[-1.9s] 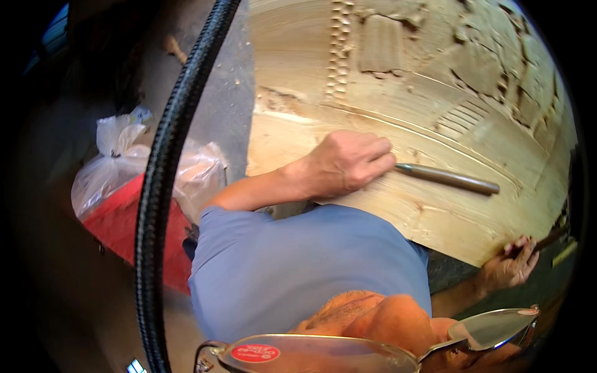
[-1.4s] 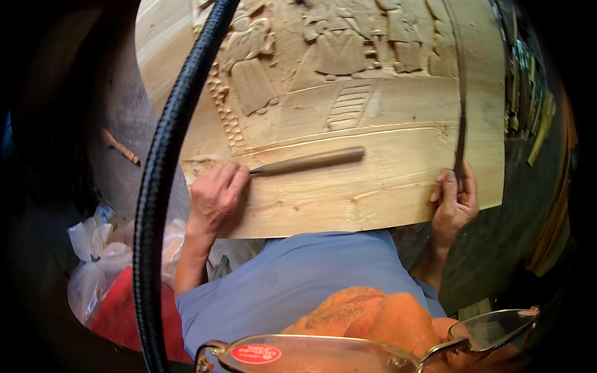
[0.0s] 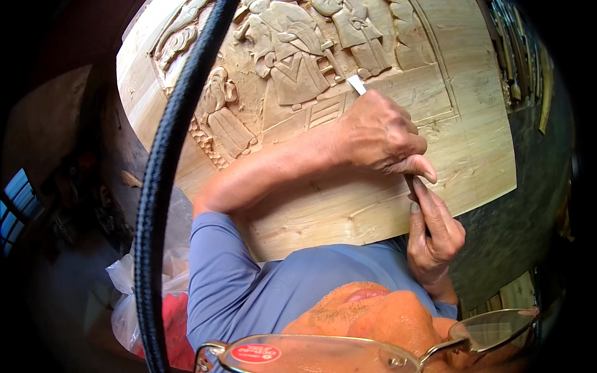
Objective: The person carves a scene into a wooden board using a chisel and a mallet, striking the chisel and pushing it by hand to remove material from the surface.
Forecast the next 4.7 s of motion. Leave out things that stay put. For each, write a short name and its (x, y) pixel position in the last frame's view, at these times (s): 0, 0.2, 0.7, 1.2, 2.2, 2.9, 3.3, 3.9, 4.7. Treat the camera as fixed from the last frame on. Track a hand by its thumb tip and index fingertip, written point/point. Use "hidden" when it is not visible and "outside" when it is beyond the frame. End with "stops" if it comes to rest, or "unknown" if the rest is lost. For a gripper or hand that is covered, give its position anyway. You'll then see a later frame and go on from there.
flat chisel with dark wooden handle: (396, 147) (397, 148) (397, 143) (391, 142) (385, 137) stops
left hand: (429, 181)/(390, 151) (432, 180)/(393, 148) (435, 172)/(397, 149) (433, 165)/(392, 147) (426, 160)/(383, 143) (426, 169)/(382, 146) (424, 163)/(383, 145) stops
right hand: (415, 202)/(417, 178) (419, 202)/(420, 178) (423, 198)/(422, 178) (415, 197)/(413, 178) (402, 190)/(403, 172) (408, 197)/(407, 176) (404, 193)/(404, 175) stops

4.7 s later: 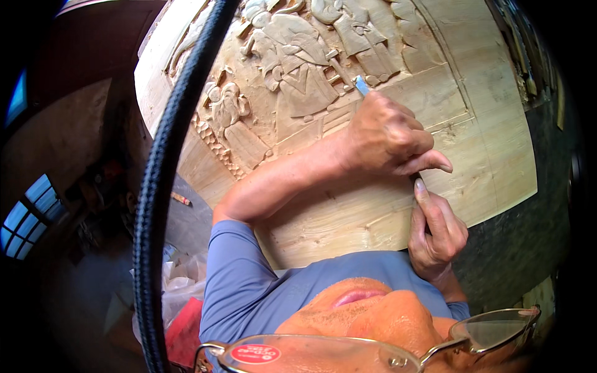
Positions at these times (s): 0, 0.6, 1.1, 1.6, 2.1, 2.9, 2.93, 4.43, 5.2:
flat chisel with dark wooden handle: (398, 145) (391, 130) (401, 152) (392, 142) (397, 152) (385, 138) (385, 138) (386, 133) (389, 130)
left hand: (443, 169)/(397, 151) (442, 146)/(394, 136) (439, 186)/(398, 157) (439, 172)/(395, 150) (438, 187)/(397, 158) (440, 157)/(392, 143) (440, 153)/(392, 141) (445, 149)/(394, 138) (443, 169)/(400, 134)
right hand: (419, 200)/(417, 181) (414, 185)/(411, 166) (429, 209)/(425, 188) (414, 198)/(412, 178) (420, 207)/(416, 186) (408, 193)/(404, 173) (407, 192)/(404, 171) (410, 191)/(406, 168) (411, 183)/(413, 164)

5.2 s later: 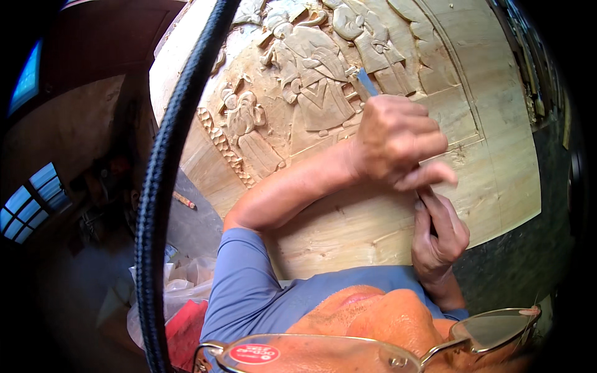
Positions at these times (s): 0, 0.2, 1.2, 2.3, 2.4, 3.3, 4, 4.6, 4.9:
flat chisel with dark wooden handle: (402, 149) (445, 150) (406, 157) (407, 155) (404, 153) (409, 151) (412, 148) (413, 146) (414, 152)
left hand: (452, 190)/(413, 154) (442, 248)/(455, 191) (455, 195)/(415, 169) (459, 185)/(415, 166) (457, 182)/(411, 163) (461, 173)/(417, 161) (460, 169)/(420, 158) (462, 164)/(419, 153) (456, 195)/(418, 171)
right hand: (421, 202)/(424, 184) (450, 217)/(452, 195) (424, 211)/(423, 192) (425, 209)/(423, 190) (423, 206)/(422, 190) (424, 249)/(447, 205) (416, 299)/(440, 221) (412, 220)/(438, 191) (428, 213)/(432, 193)

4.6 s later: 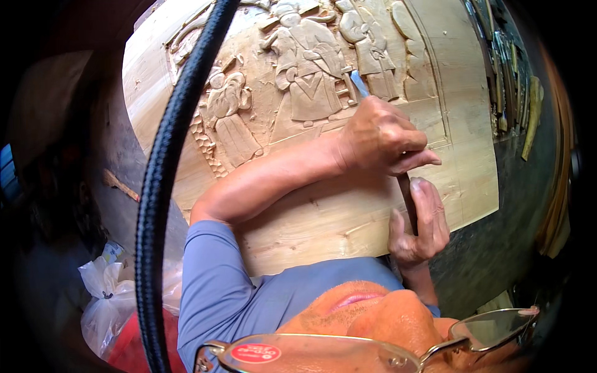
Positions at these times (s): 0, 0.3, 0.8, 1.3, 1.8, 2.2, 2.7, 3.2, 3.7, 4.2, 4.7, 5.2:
flat chisel with dark wooden handle: (392, 144) (389, 149) (388, 148) (389, 147) (390, 154) (388, 148) (387, 146) (386, 146) (385, 144) (417, 133) (387, 154) (381, 149)
left hand: (434, 162)/(397, 151) (427, 188)/(394, 166) (428, 175)/(390, 159) (431, 171)/(393, 156) (427, 189)/(395, 164) (428, 177)/(392, 158) (432, 172)/(391, 155) (431, 170)/(391, 155) (430, 163)/(392, 152) (434, 193)/(434, 148) (418, 192)/(389, 162) (423, 174)/(386, 154)
right hand: (388, 209)/(412, 184) (398, 205)/(405, 186) (398, 200)/(401, 181) (401, 197)/(404, 179) (399, 202)/(403, 186) (400, 196)/(404, 180) (399, 201)/(402, 182) (395, 197)/(398, 182) (395, 190)/(400, 176) (426, 190)/(430, 176) (400, 202)/(405, 188) (392, 203)/(398, 184)

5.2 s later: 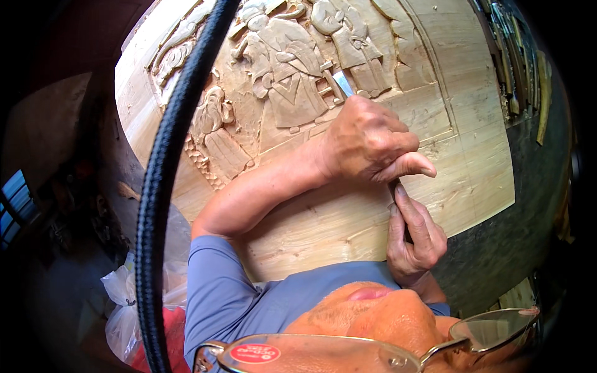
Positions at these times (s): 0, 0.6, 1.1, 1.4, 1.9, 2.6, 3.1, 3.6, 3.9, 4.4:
flat chisel with dark wooden handle: (379, 149) (378, 143) (392, 143) (395, 163) (389, 173) (388, 169) (391, 173) stops
left hand: (426, 174)/(384, 155) (431, 156)/(387, 147) (430, 205)/(393, 165) (427, 211)/(399, 180) (427, 207)/(390, 185) (431, 195)/(393, 178) (428, 217)/(392, 188) (429, 209)/(387, 184) stops
right hand: (396, 205)/(398, 186) (395, 194)/(397, 177) (405, 204)/(410, 184) (409, 219)/(414, 201) (397, 248)/(399, 217) (406, 228)/(397, 206) (390, 248)/(404, 219) (392, 252)/(404, 217) (401, 245)/(405, 218) (393, 238)/(403, 218)

